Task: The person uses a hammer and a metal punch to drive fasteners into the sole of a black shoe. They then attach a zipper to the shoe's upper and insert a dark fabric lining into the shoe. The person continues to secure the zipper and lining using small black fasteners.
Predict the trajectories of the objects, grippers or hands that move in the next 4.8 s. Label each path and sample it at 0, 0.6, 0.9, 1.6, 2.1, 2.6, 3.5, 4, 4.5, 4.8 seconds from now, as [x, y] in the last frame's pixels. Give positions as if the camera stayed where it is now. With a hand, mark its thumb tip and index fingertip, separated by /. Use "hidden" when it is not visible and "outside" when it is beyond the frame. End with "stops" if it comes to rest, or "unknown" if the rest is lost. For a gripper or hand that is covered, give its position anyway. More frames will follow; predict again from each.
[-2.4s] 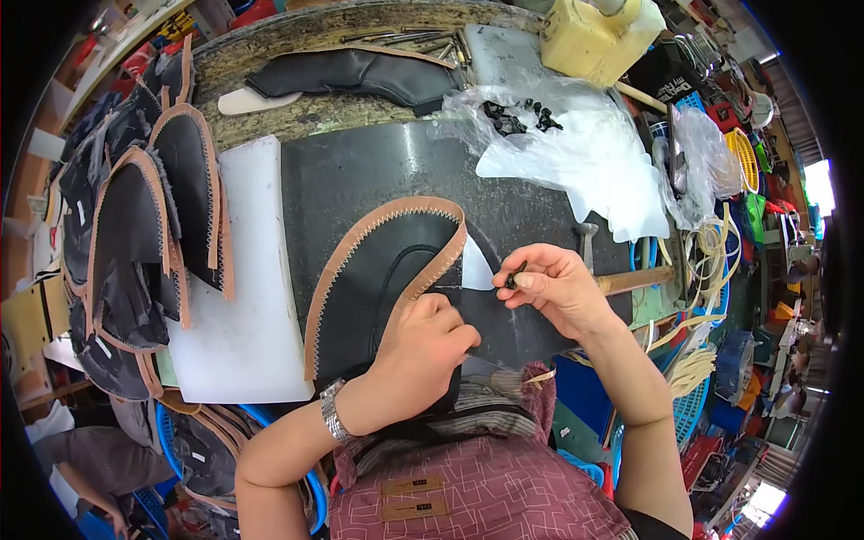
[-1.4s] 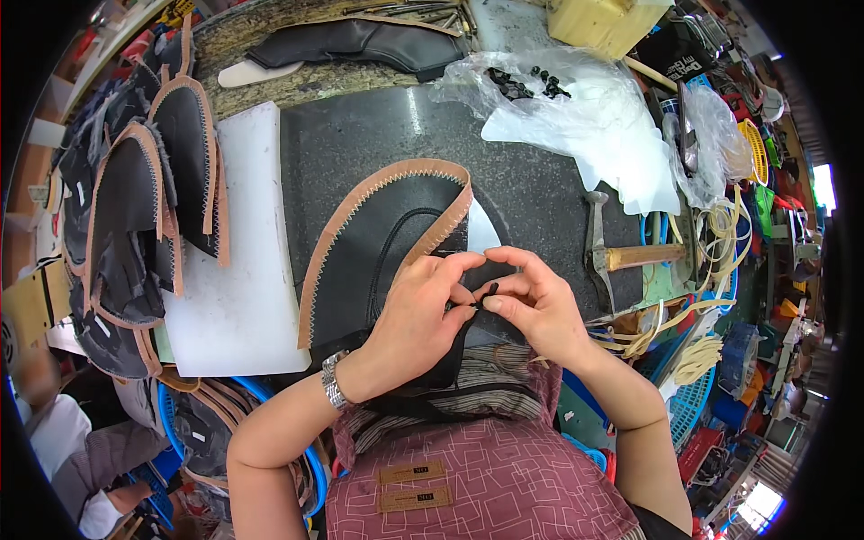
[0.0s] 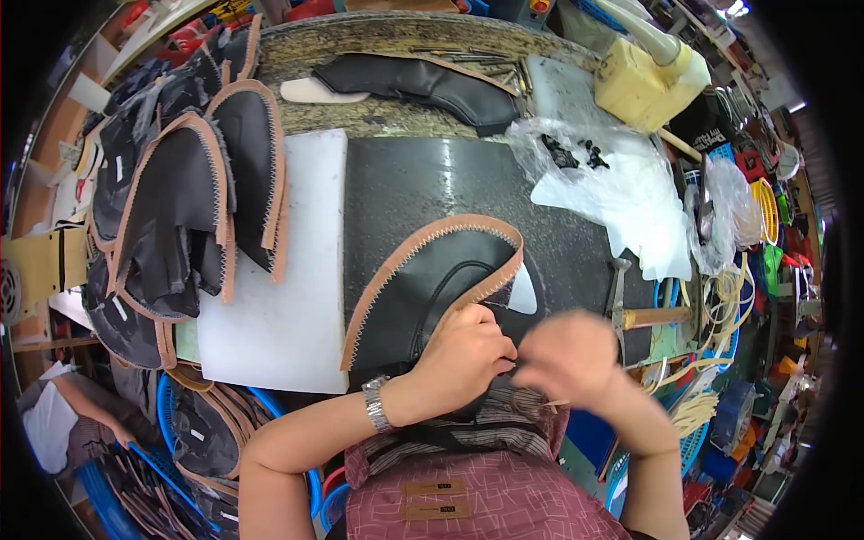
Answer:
black shoe upper with tan trim: [412, 290] [411, 275] [406, 268] [415, 274] [426, 261] [432, 256] [436, 255] [433, 255] [435, 253] [440, 252]
black leather side panel: [419, 81] [397, 85] [583, 249] [547, 357] [550, 385] [544, 389] [532, 383] stops
left hand: [509, 365]/[515, 354] [515, 345]/[514, 336] [504, 344]/[509, 336] [510, 354]/[511, 350] [501, 322]/[503, 326] [505, 323]/[503, 325] [504, 323]/[501, 323] [502, 324]/[499, 323] stops
right hand: [517, 353]/[525, 334] [370, 64]/[386, 40] [589, 215]/[598, 209] [522, 315]/[520, 290] [532, 375]/[532, 363] [528, 375]/[526, 362] [517, 351]/[527, 353] [518, 354]/[524, 353] [516, 347]/[514, 344] [515, 349]/[514, 346]

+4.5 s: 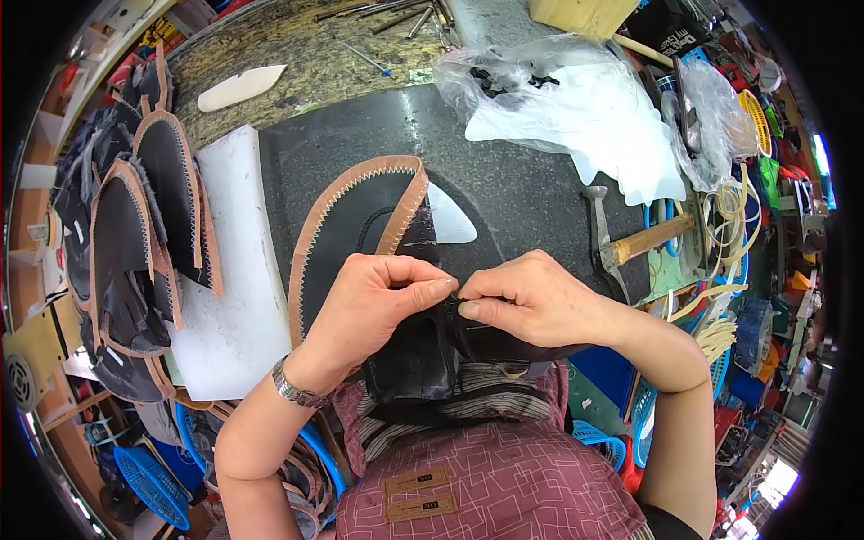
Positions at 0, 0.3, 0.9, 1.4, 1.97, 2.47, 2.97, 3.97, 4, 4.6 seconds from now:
black shoe upper with tan trim: [356, 227] [359, 224] [360, 226] [356, 230] [350, 237] [349, 237] [347, 231] [194, 58] [184, 62] hidden
black leather side panel: [510, 344] [510, 346] [497, 347] [500, 347] [499, 294] [503, 295] [507, 311] [354, 23] [347, 22] hidden
left hand: [446, 287]/[449, 285] [444, 282]/[449, 283] [452, 293]/[453, 291] [453, 304]/[452, 299] [458, 294]/[449, 297] [455, 285]/[448, 288] [454, 277]/[445, 266] [106, 118]/[103, 108] [122, 145]/[117, 130] [468, 288]/[542, 256]
right hand: [471, 313]/[472, 307] [470, 315]/[472, 311] [471, 307]/[488, 302] [471, 308]/[482, 301] [472, 334]/[466, 322] [481, 338]/[472, 325] [483, 372]/[486, 356] [296, 12]/outside [305, 30]/outside [563, 378]/[583, 364]

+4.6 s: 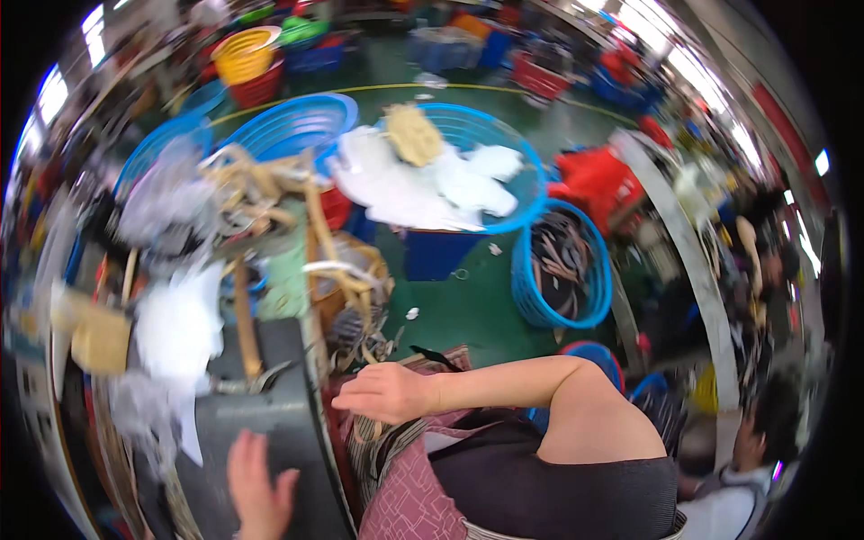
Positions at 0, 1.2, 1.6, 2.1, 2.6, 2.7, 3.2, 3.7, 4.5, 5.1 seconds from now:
stack of navy fur-lined panels: hidden [578, 377] [578, 377] [578, 377] [578, 377] [578, 377] [578, 377] [538, 361] [539, 347] [496, 274]
left hand: [287, 484]/[255, 444] [330, 464]/[314, 431] [317, 440]/[319, 406] [327, 420]/[341, 386] [364, 420]/[377, 378] [352, 425]/[361, 381] [311, 415]/[312, 367] [401, 384]/[419, 340] [439, 361]/[425, 326] [486, 287]/[474, 271]
right hand: [362, 410]/[341, 402] [461, 351]/[462, 343] [476, 370]/[474, 361] [555, 330]/[563, 317] [506, 364]/[539, 339] [527, 359]/[554, 343] [469, 380]/[473, 375] [523, 351]/[536, 314] [544, 341]/[524, 332] [473, 252]/[448, 242]

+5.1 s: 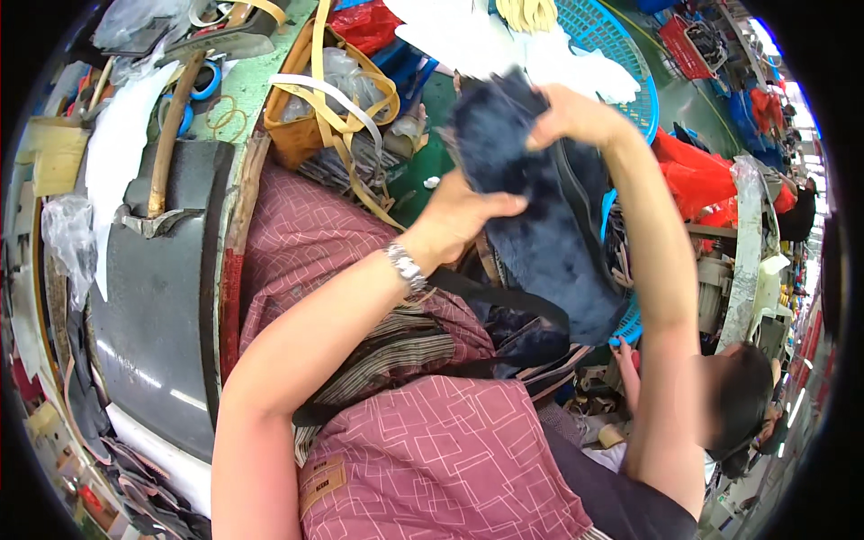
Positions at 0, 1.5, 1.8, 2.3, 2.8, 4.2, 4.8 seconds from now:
stack of navy fur-lined panels: [540, 202] [170, 493] [148, 516] [161, 467] [162, 458] [243, 446] [260, 441]
single navy fur-lined panel: hidden hidden hidden [254, 297] [258, 327] [164, 427] [164, 427]
blue-tipped marking pen: hidden [79, 342] [94, 412] [258, 365] [230, 330] [243, 354] [269, 368]
left hand: [515, 203]/[510, 170] [272, 469]/[252, 467] [238, 408]/[232, 409] [247, 401]/[239, 402] [249, 404]/[238, 406] [325, 461]/[306, 430] [337, 461]/[316, 443]
right hand: [521, 145]/[494, 115] [81, 322]/[81, 314] [84, 415]/[103, 408] [260, 372]/[251, 370] [230, 337]/[223, 338] [241, 368]/[253, 368] [270, 381]/[273, 377]

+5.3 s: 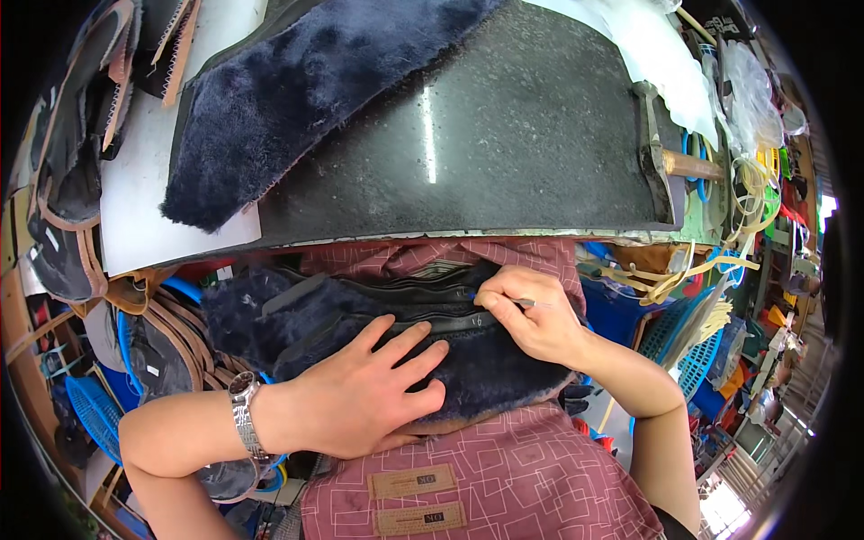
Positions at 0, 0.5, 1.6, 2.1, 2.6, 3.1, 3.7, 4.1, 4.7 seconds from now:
stack of navy fur-lined panels: [459, 354] [444, 367] [440, 381] [448, 363] [489, 349] [452, 71] [412, 311] [393, 315] [511, 307]
single navy fur-lined panel: [311, 84] [311, 84] [311, 84] [311, 84] [311, 84] outside hidden hidden hidden
blue-tipped marking pen: [520, 302] [520, 282] [454, 302] [520, 286] hidden hidden hidden hidden hidden
black shoe upper with tan trim: [81, 108] [81, 108] [81, 108] [81, 108] [81, 108] [81, 108] [81, 108] [71, 106] [398, 88]
left hand: [403, 431]/[432, 392] [432, 423]/[428, 348] [420, 424]/[423, 345] [415, 395]/[392, 297] [396, 414]/[402, 325] [356, 93]/[342, 21] [428, 362]/[433, 335] [110, 84]/[94, 39] [540, 171]/[531, 142]
right hand: [487, 296]/[487, 292] [493, 282]/[476, 279] [438, 305]/[435, 301] [501, 280]/[491, 269] outside outside [520, 381]/[489, 332] [505, 352]/[473, 303] [553, 134]/[530, 122]

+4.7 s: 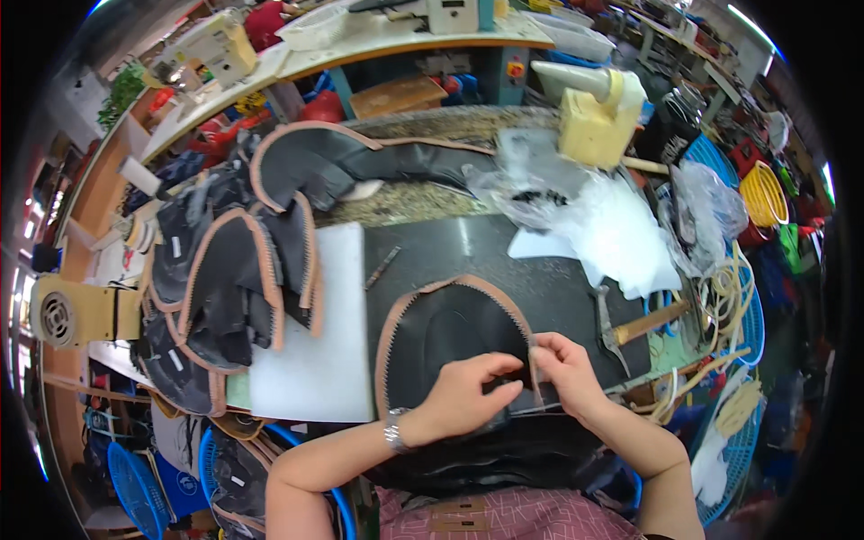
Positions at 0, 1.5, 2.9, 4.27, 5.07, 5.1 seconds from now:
stack of navy fur-lined panels: [506, 452] [506, 452] [506, 452] [462, 463] [505, 443] [506, 442]
black shoe upper with tan trim: [445, 337] [417, 346] [412, 339] [407, 341] [418, 321] [419, 320]
left hand: [514, 382]/[512, 366] [492, 388]/[486, 380] [489, 385]/[489, 377] [503, 379]/[503, 370] [506, 364]/[507, 360] [506, 363]/[508, 358]
right hand: [528, 354]/[519, 346] [391, 281]/[383, 261] [536, 302]/[535, 297] [504, 441]/[490, 432] [404, 491]/[397, 440] [404, 490]/[394, 441]

